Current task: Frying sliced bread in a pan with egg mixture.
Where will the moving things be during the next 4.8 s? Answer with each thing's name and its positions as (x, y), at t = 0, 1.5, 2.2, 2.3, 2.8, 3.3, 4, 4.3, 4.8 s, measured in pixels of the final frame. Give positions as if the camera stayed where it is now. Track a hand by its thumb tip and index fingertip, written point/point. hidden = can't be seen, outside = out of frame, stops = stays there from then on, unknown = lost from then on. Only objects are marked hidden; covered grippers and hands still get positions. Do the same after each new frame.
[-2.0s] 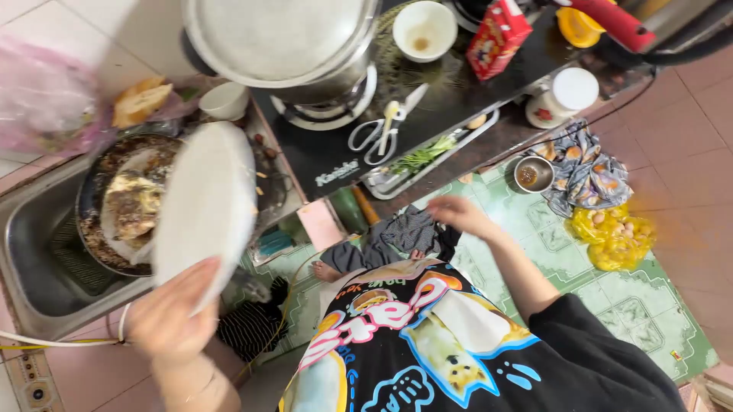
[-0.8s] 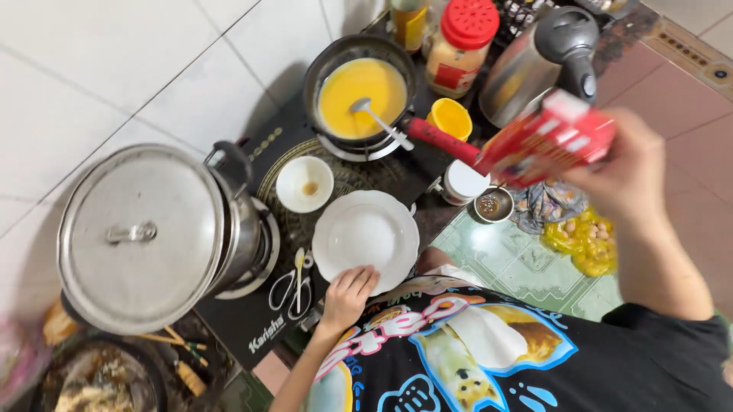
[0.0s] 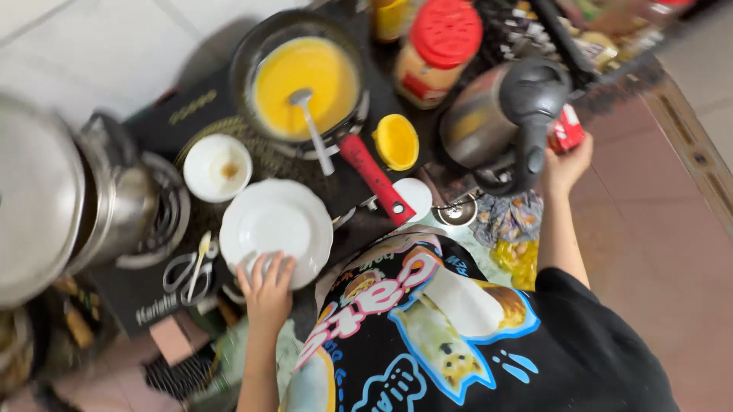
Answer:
white scalloped plate: (276, 233) (298, 226) stops
red condensed milk carton: (565, 129) (579, 140) stops
metal spoon: (312, 128) (282, 112) (329, 80) (319, 94) (313, 96) (333, 51) (363, 67) (333, 108) (283, 57)
left hand: (281, 285)/(289, 260) (268, 122)/(274, 114) (329, 106)/(326, 103) (319, 130)/(317, 132) (301, 108)/(281, 120) (335, 86)/(333, 83) (360, 102)/(357, 101) (306, 134)/(310, 116) (262, 82)/(261, 68)
right hand: (550, 140)/(568, 131) (407, 182)/(387, 182) (409, 180)/(392, 183) (409, 179)/(393, 183) (414, 178)/(395, 186) (412, 184)/(390, 183) stops

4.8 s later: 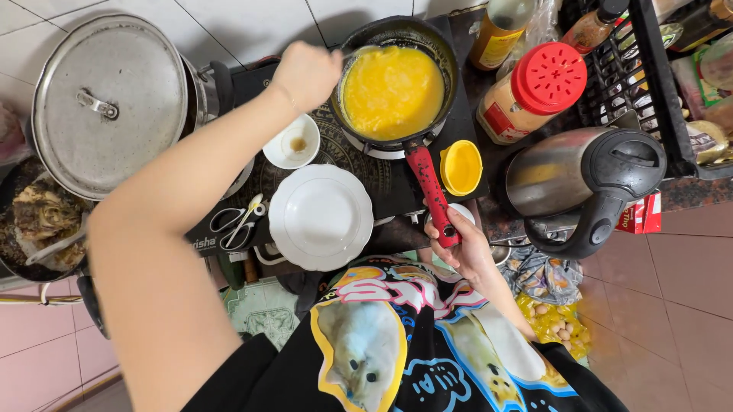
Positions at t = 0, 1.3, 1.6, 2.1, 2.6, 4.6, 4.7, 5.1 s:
metal spoon: (355, 54) (367, 121) (379, 125) (378, 55) (425, 75) hidden hidden (389, 61)
left hand: (325, 71)/(328, 58) (334, 146)/(343, 129) (364, 150)/(364, 133) (366, 79)/(366, 82) (415, 99)/(410, 103) unknown
right hand: (451, 208)/(426, 203) (451, 206)/(425, 202) (452, 207)/(424, 203) (449, 209)/(421, 204) (450, 208)/(421, 201) (423, 190)/(404, 197) (432, 195)/(405, 206) (471, 187)/(434, 192)

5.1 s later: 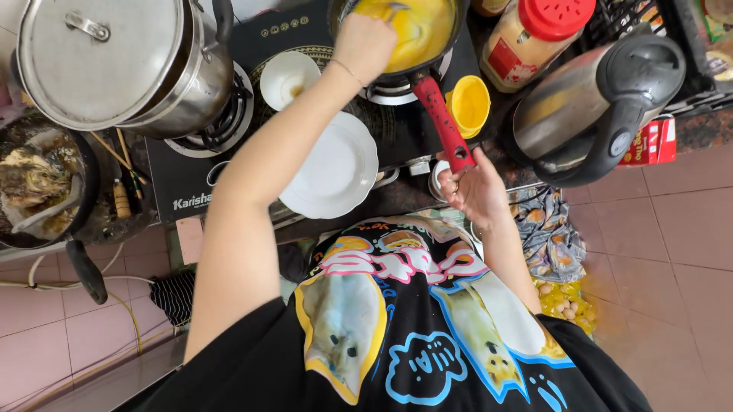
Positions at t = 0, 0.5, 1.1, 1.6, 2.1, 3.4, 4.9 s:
metal spoon: (392, 13) (372, 7) (434, 9) (368, 50) (342, 67) (445, 148) (439, 112)
yellow margarine tub: (468, 104) (468, 104) (468, 104) (468, 104) (466, 112) (505, 92) (489, 95)
left hand: (382, 44)/(378, 46) (346, 13)/(352, 13) (412, 31)/(409, 32) (342, 85)/(345, 75) (313, 99)/(319, 98) (374, 176)/(413, 141) (378, 146)/(402, 137)
right hand: (482, 147)/(442, 155) (477, 167)/(455, 159) (456, 190)/(461, 156) (446, 168)/(491, 134) (455, 139)/(486, 121) (487, 185)/(536, 137) (569, 115)/(523, 90)

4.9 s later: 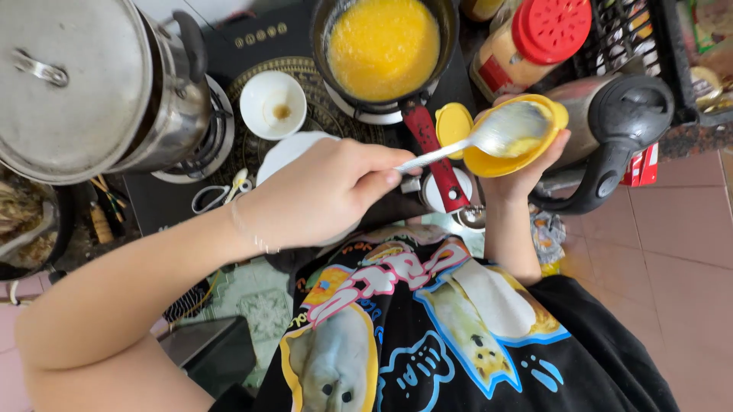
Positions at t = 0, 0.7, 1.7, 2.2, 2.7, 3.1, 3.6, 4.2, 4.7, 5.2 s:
metal spoon: (458, 147) (456, 160) (445, 173) (474, 186) (472, 174) (467, 179) (444, 173) (442, 181) (447, 160) (360, 98)
yellow margarine tub: (515, 136) (503, 136) (490, 168) (493, 169) (494, 159) (498, 155) (502, 144) (492, 142) (477, 151) (498, 133)
left hand: (394, 182)/(417, 169) (388, 208)/(424, 160) (339, 233)/(395, 188) (422, 240)/(451, 187) (446, 228)/(437, 221) (409, 228)/(432, 196) (371, 198)/(403, 187) (395, 218)/(410, 221) (419, 191)/(423, 197) (318, 143)/(332, 133)
right hand: (580, 135)/(533, 106) (551, 130)/(514, 108) (538, 131)/(484, 118) (545, 132)/(475, 136) (539, 131)/(477, 131) (551, 128)/(487, 125) (553, 124)/(510, 105) (545, 126)/(495, 106) (521, 123)/(491, 102) (539, 129)/(495, 119)

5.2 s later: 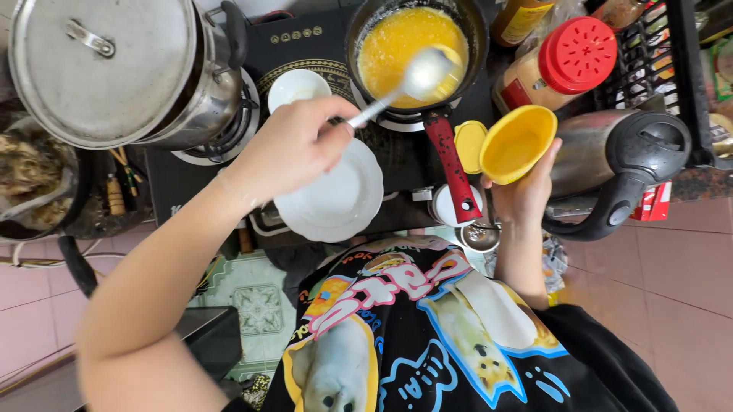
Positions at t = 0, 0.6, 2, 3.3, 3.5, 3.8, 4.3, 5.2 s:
metal spoon: (393, 95) (390, 91) (413, 94) (433, 81) (422, 73) (436, 82) (431, 58) (433, 75)
yellow margarine tub: (518, 144) (523, 177) outside (702, 65) stops
left hand: (348, 134)/(361, 126) (371, 127)/(380, 103) (379, 121)/(383, 107) (403, 118)/(406, 105) (403, 117)/(405, 103) (411, 114)/(413, 105) (403, 89)/(403, 90) (398, 104)/(403, 91)
right hand: (559, 143)/(516, 130) (534, 193)/(539, 169) outside unknown

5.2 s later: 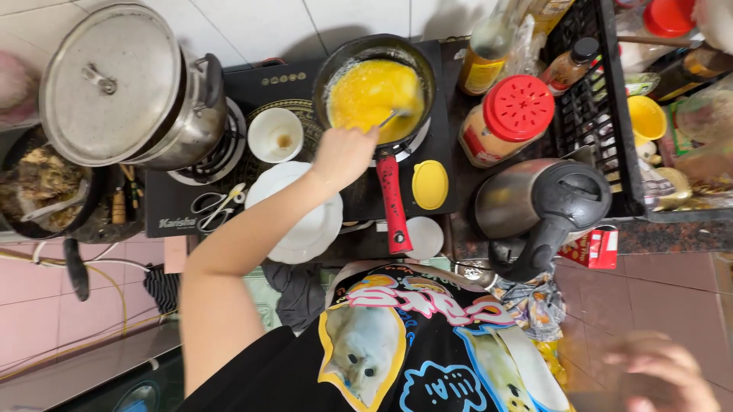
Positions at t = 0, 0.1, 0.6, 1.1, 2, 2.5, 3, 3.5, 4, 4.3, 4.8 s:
red condensed milk carton: (592, 247) (592, 247) (592, 247) (592, 247) (592, 247) (592, 247) (605, 252) (608, 192) (413, 85) (412, 82) (399, 83)
metal spoon: (388, 119) (380, 107) (383, 123) (353, 116) (334, 147) (358, 142) (358, 142) (346, 121) (325, 121) (315, 123) (314, 123)
left hand: (365, 142)/(370, 130) (365, 133)/(368, 118) (371, 152)/(369, 149) (334, 157)/(345, 131) (337, 180)/(325, 150) (301, 222)/(301, 203) (332, 202)/(336, 187) (338, 174)/(337, 143) (313, 160)/(312, 144) (303, 165)/(301, 148) (302, 165)/(301, 149)
right hand: (646, 375)/(659, 347) (586, 409)/(576, 358) (423, 247)/(415, 245) (439, 237)/(419, 231) (429, 257)/(429, 254) (518, 291)/(536, 292) (591, 251)/(616, 251) (609, 187)/(631, 142) (422, 98)/(446, 59) (418, 96)/(442, 59) (407, 98)/(426, 62)

